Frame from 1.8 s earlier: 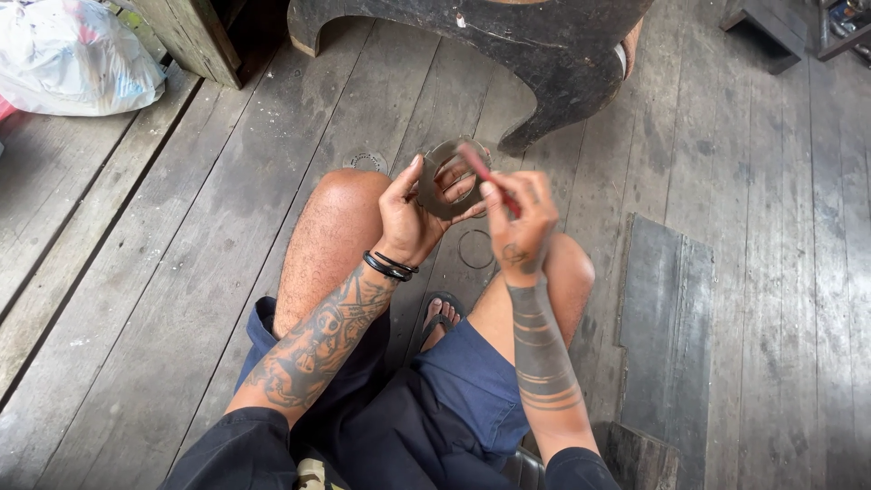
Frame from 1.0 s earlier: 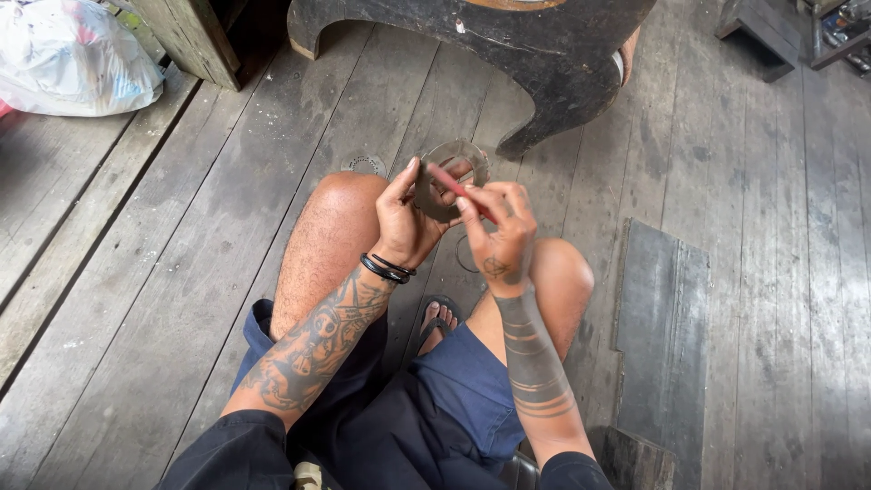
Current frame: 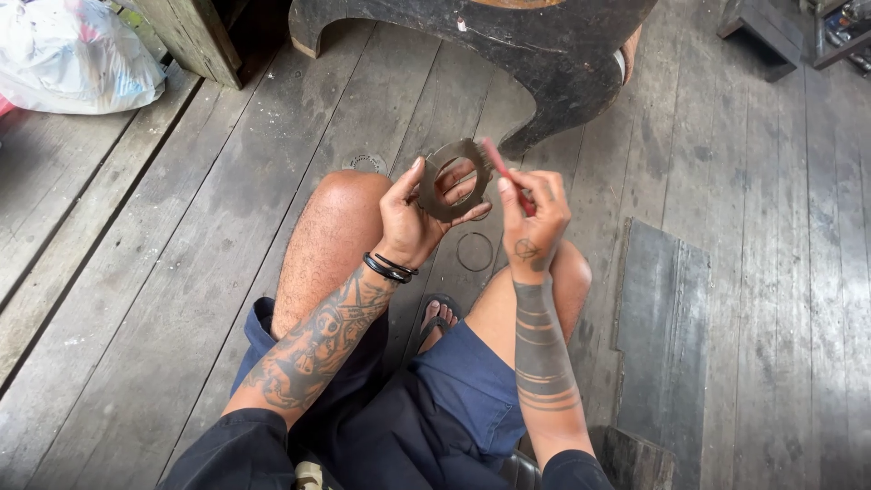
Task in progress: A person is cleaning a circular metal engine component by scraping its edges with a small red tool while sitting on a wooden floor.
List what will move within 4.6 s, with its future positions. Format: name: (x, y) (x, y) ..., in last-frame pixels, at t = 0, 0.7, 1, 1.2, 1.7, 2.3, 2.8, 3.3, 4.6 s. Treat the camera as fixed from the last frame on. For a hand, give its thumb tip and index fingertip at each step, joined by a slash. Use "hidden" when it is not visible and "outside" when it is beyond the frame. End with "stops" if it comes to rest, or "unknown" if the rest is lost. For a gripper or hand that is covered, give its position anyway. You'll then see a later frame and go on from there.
small red brush: (506, 176) (503, 173) (483, 180) (475, 186) (477, 185) (474, 187) (483, 182) (499, 179) (491, 182)
right hand: (500, 179)/(506, 175) (496, 176)/(504, 171) (477, 181)/(482, 177) (470, 189)/(475, 184) (471, 187)/(477, 184) (472, 189)/(476, 186) (478, 183)/(483, 180) (492, 181)/(497, 176) (485, 182)/(489, 179)

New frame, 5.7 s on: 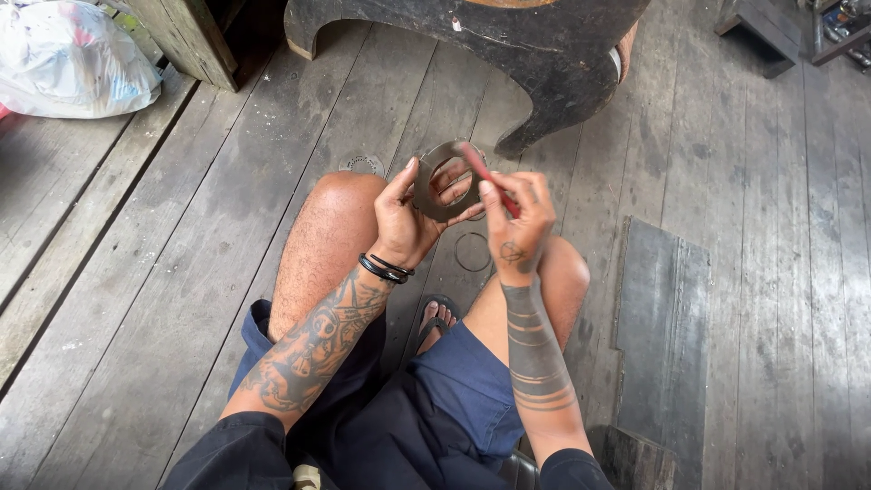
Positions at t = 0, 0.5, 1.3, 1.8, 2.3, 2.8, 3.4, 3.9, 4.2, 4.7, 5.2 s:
small red brush: (491, 181) (472, 187) (467, 189) (494, 178) (462, 187) (498, 175) (482, 184) (491, 180) (498, 175) (463, 187) (496, 175)
right hand: (483, 180)/(489, 175) (467, 191)/(473, 187) (464, 191)/(470, 188) (487, 180)/(493, 175) (457, 191)/(463, 186) (492, 178)/(498, 176) (478, 185)/(480, 181) (485, 183)/(491, 178) (491, 179)/(498, 174) (457, 192)/(465, 187) (489, 177)/(494, 172)

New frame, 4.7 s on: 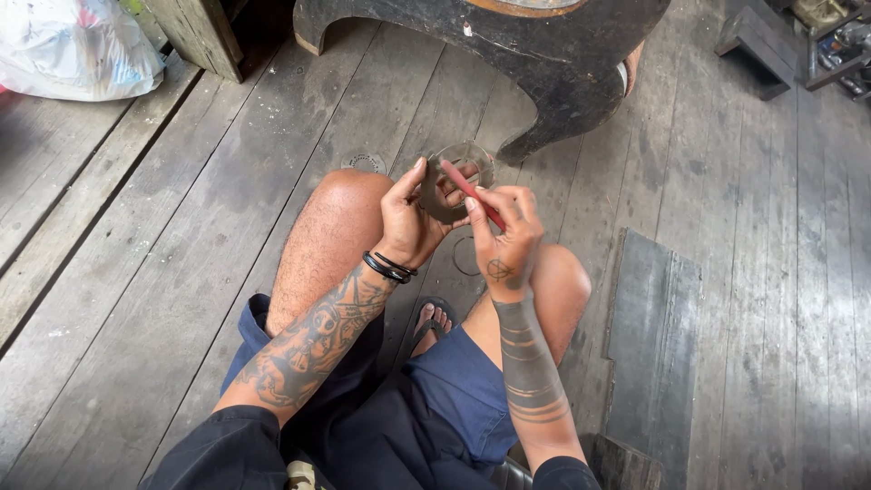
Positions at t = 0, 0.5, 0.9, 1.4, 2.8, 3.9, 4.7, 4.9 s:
small red brush: (472, 193) (506, 182) (507, 185) (472, 196) (470, 192) (488, 188) (509, 186) (473, 195)
right hand: (466, 198)/(474, 193) (499, 185)/(504, 180) (501, 188)/(506, 183) (467, 199)/(474, 194) (468, 196)/(473, 192) (483, 190)/(488, 186) (505, 189)/(509, 186) (476, 202)/(482, 197)

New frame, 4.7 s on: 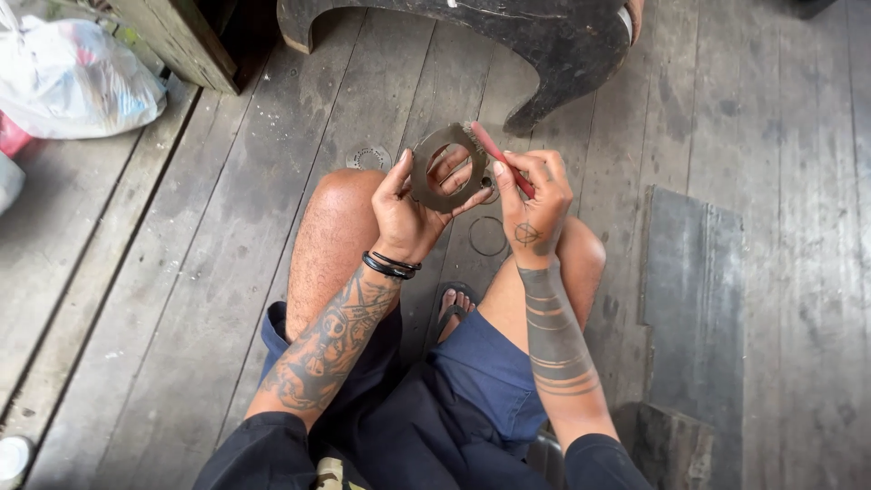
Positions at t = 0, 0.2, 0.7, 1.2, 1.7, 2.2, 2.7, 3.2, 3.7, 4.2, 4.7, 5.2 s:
small red brush: (501, 159) (464, 175) (503, 161) (472, 170) (483, 166) (489, 167) (459, 179) (499, 162) (463, 180) (482, 163) (490, 168) (458, 178)
right hand: (496, 163)/(501, 158) (469, 182)/(473, 176) (496, 167)/(500, 162) (473, 176)/(477, 172) (484, 173)/(488, 170) (489, 175)/(493, 171) (462, 184)/(467, 180) (497, 169)/(503, 163) (463, 186)/(468, 180) (484, 171)/(488, 165) (489, 172)/(494, 168) (462, 185)/(465, 179)

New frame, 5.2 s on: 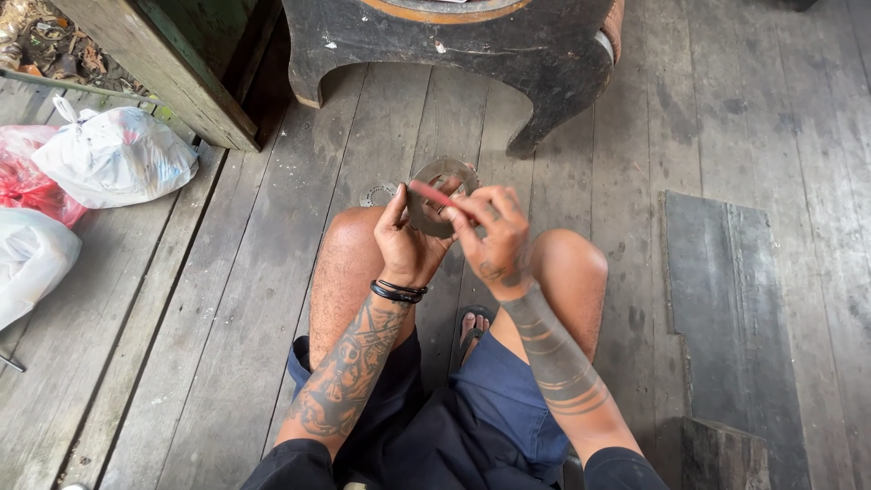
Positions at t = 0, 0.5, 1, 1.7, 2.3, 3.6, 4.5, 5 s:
small red brush: (445, 201) (484, 181) (450, 201) (454, 198) (478, 184) (468, 189) (450, 196) (472, 186)
right hand: (450, 208)/(452, 201) (483, 186)/(486, 180) (452, 207)/(456, 200) (457, 204)/(461, 196) (476, 190)/(479, 183) (470, 196)/(473, 190) (451, 202)/(453, 196) (469, 190)/(472, 186)

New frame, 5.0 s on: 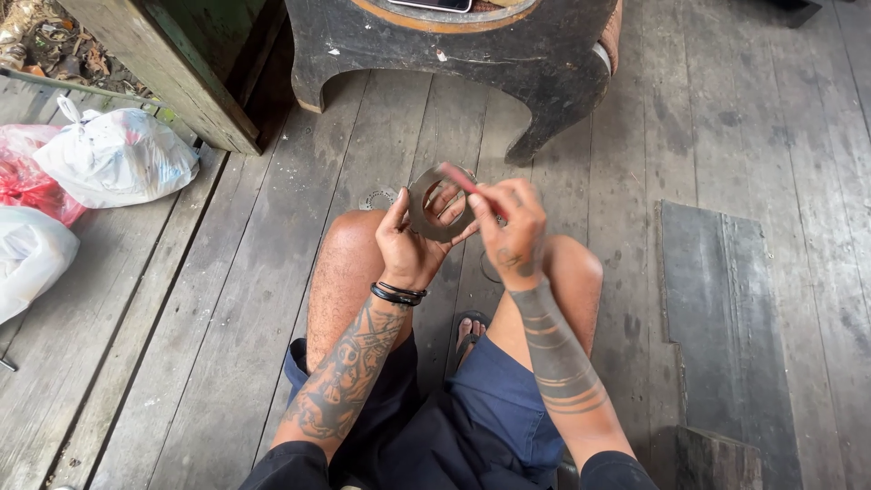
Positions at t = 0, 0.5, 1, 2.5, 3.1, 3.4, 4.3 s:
small red brush: (475, 192) (468, 197) (460, 201) (473, 195) (484, 191) (476, 192) (450, 205)
right hand: (473, 196)/(475, 192) (468, 203)/(471, 200) (463, 208)/(465, 201) (473, 202)/(475, 197) (480, 197)/(483, 192) (475, 200)/(479, 194) (453, 213)/(457, 206)

